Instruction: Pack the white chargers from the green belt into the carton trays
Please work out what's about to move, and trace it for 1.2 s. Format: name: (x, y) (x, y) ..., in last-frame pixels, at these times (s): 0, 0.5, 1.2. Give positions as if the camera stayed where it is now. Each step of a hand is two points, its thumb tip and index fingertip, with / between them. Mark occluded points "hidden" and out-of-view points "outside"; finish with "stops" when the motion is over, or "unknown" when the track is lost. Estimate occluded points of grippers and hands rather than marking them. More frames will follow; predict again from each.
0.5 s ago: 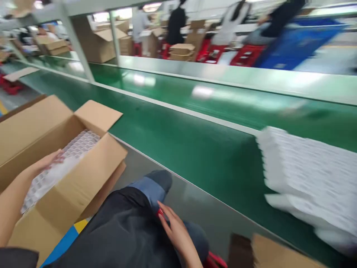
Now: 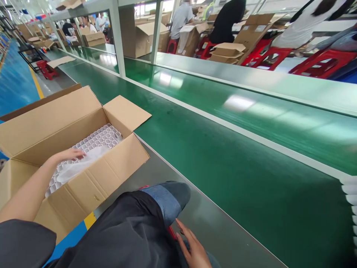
left hand: (84, 150)/(83, 153) (88, 167)/(90, 169) (199, 172)/(199, 171)
right hand: (178, 234)/(174, 220) (176, 234)/(170, 221) outside/(228, 259)

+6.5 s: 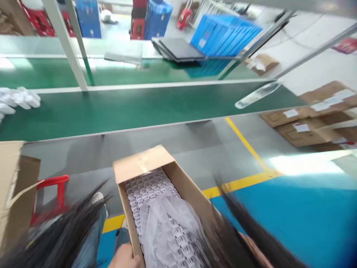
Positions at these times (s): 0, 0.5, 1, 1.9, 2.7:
open cardboard carton of white charger shells: hidden outside (214, 154) (154, 94) (125, 77)

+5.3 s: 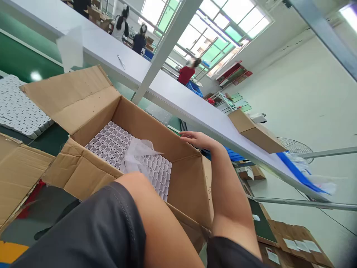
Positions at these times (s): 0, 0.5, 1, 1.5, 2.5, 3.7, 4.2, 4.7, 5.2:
open cardboard carton of white charger shells: (134, 156) (143, 161) stops
long translucent foam strip: (139, 153) (144, 152) (138, 163) (154, 142) (154, 141) (142, 146) (146, 148) (143, 145) (143, 145)
right hand: (180, 138)/(177, 135) (140, 168)/(140, 163) (168, 182)/(164, 178) (168, 150)/(166, 156) (181, 154)/(178, 156) (172, 157)/(169, 159) (173, 156)/(169, 156) (164, 169)/(164, 157) (164, 169)/(164, 159)

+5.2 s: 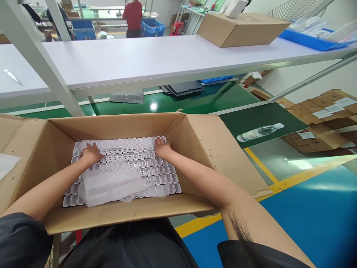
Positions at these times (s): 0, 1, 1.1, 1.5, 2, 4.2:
long translucent foam strip: (113, 186) (113, 186) (113, 186) (124, 176) (126, 152) (120, 163)
left hand: (106, 154)/(94, 143) (111, 157)/(100, 143) (116, 159)/(106, 149) (110, 183)/(111, 181) (87, 162)/(88, 162) unknown
right hand: (158, 154)/(154, 142) (154, 154)/(151, 149) (146, 156)/(145, 153) (136, 161)/(136, 162) (157, 135)/(155, 135) (152, 179)/(152, 177)

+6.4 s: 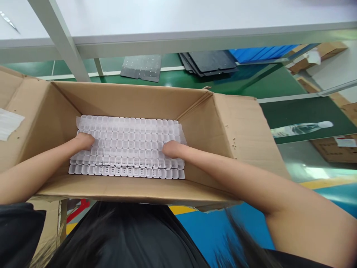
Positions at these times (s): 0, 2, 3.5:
long translucent foam strip: (128, 156) (131, 165) (128, 166)
right hand: (173, 154)/(169, 156) (179, 168)/(178, 168) (143, 136)/(145, 124)

